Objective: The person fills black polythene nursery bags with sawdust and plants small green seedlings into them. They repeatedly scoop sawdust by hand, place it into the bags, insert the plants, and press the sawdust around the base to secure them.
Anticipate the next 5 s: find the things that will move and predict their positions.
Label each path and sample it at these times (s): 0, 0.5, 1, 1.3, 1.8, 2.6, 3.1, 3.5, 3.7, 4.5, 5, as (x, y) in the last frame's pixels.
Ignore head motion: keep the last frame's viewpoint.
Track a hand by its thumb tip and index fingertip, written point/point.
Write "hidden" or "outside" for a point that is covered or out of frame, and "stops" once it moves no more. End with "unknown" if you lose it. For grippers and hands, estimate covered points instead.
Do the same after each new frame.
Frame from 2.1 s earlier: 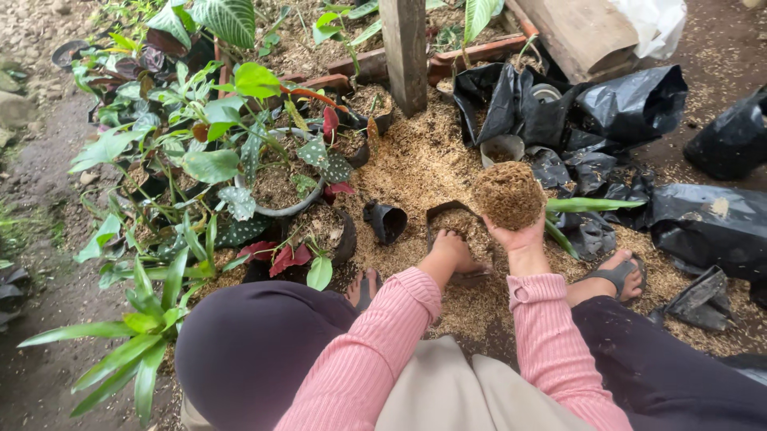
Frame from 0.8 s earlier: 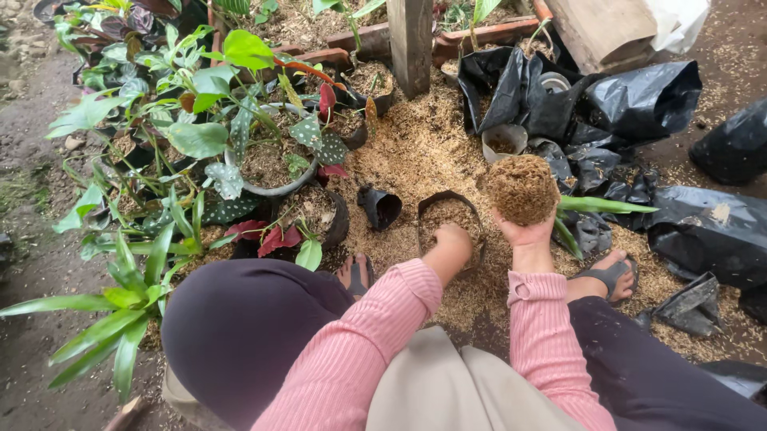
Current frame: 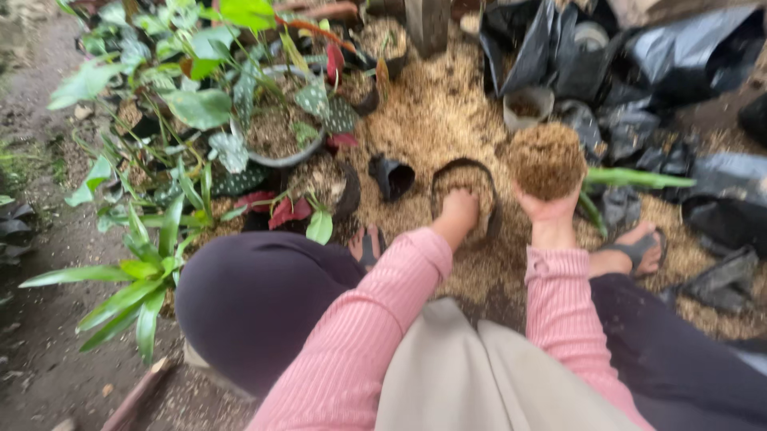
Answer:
green strap-leaved seedling with root ball: (555, 165) (549, 170) (542, 175) (539, 176) (534, 178) (512, 189) (517, 184) (508, 186) (489, 188) (475, 197) (474, 200)
black polythene nursery bag with sawdust: (465, 201) (465, 201) (465, 201) (465, 201) (465, 201) (468, 215) (473, 218) (471, 217) (467, 210) stops
left hand: (471, 210)/(470, 199) (467, 220)/(468, 208) (473, 221)/(473, 185) (464, 204)/(457, 189) (415, 207)/(406, 202) (469, 227)/(471, 206) (443, 224)/(444, 221) (435, 201)/(441, 194) (438, 201)/(450, 183) (452, 187)/(461, 174) (450, 194)/(460, 187)
right hand: (578, 159)/(552, 142) (574, 170)/(544, 152) (564, 168)/(533, 153) (558, 170)/(530, 155) (551, 171)/(525, 159) (529, 166)/(498, 158) (505, 170)/(507, 170) (488, 177)/(488, 189) (470, 182)/(477, 188) (462, 215)/(475, 192) (453, 221)/(459, 213)

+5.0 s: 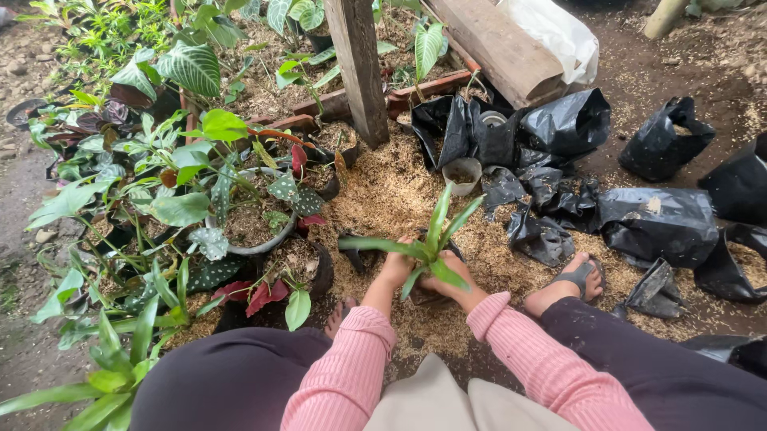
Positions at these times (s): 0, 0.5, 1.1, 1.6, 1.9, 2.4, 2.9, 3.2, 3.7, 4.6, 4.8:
green strap-leaved seedling with root ball: (429, 253) (424, 253) (433, 252) (431, 259) (435, 262) (447, 255) stops
black polythene nursery bag with sawdust: (431, 266) (429, 265) (432, 264) (433, 265) (438, 263) (442, 264) (441, 260) (446, 263) (446, 266) (451, 254) (452, 252)
left hand: (413, 256)/(421, 248) (418, 254)/(416, 237) (424, 259)/(419, 235) (425, 251)/(423, 229) (428, 262)/(429, 240) (418, 262)/(425, 241) (414, 259)/(419, 260) (408, 256)/(414, 261) (417, 269)/(401, 268) (429, 259)/(408, 246) (428, 258)/(411, 245)
right hand: (418, 277)/(422, 269) (427, 270)/(429, 266) (424, 279)/(427, 266) (431, 272)/(430, 251) (445, 278)/(438, 260) (461, 250)/(458, 238) (467, 243)/(465, 242) (491, 279)/(486, 275) (406, 326)/(406, 315) (374, 284)/(375, 268) (382, 286)/(378, 271)

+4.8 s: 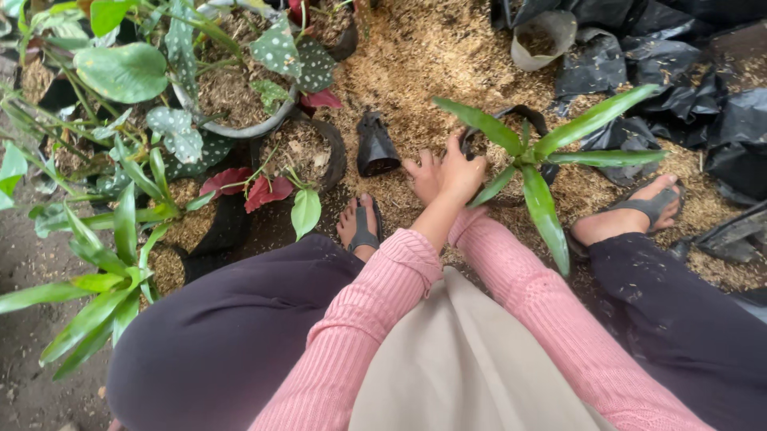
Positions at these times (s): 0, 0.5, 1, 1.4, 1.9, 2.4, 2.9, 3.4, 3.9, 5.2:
small empty black plastic pot: (375, 145) (375, 145) (375, 145) (375, 145) (375, 145) (375, 145) (375, 145) (381, 140) (357, 125) (386, 144)
left hand: (480, 159)/(457, 136) (490, 137)/(515, 115) (509, 149)/(516, 152) (510, 154)/(505, 154) (497, 151)/(506, 127) (487, 153)/(503, 141) (472, 137)/(487, 129) (416, 143)/(416, 137) (372, 139)/(348, 120) (463, 157)/(455, 123)
right hand: (411, 181)/(407, 162) (513, 216)/(497, 214) (583, 86)/(576, 79) (535, 115)/(523, 117) (537, 152)/(528, 127) (558, 159)/(551, 153) (568, 187)/(570, 172) (495, 247)/(485, 238) (419, 125)/(430, 97) (480, 174)/(486, 173)

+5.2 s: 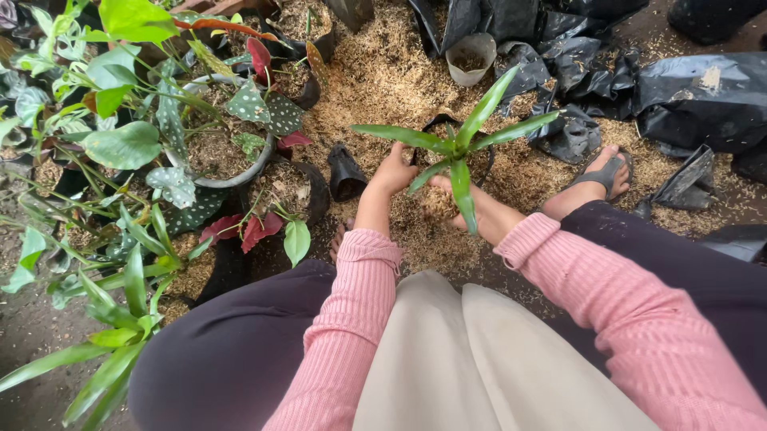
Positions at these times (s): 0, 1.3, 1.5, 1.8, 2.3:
left hand: (418, 170)/(406, 144) (446, 167)/(447, 138) (446, 167)/(455, 144) (447, 160)/(445, 152) (445, 159)/(441, 152)
right hand: (432, 178)/(441, 179) (469, 170)/(487, 138) (464, 172)/(471, 156) (463, 176)/(469, 165) (472, 154)/(463, 143)

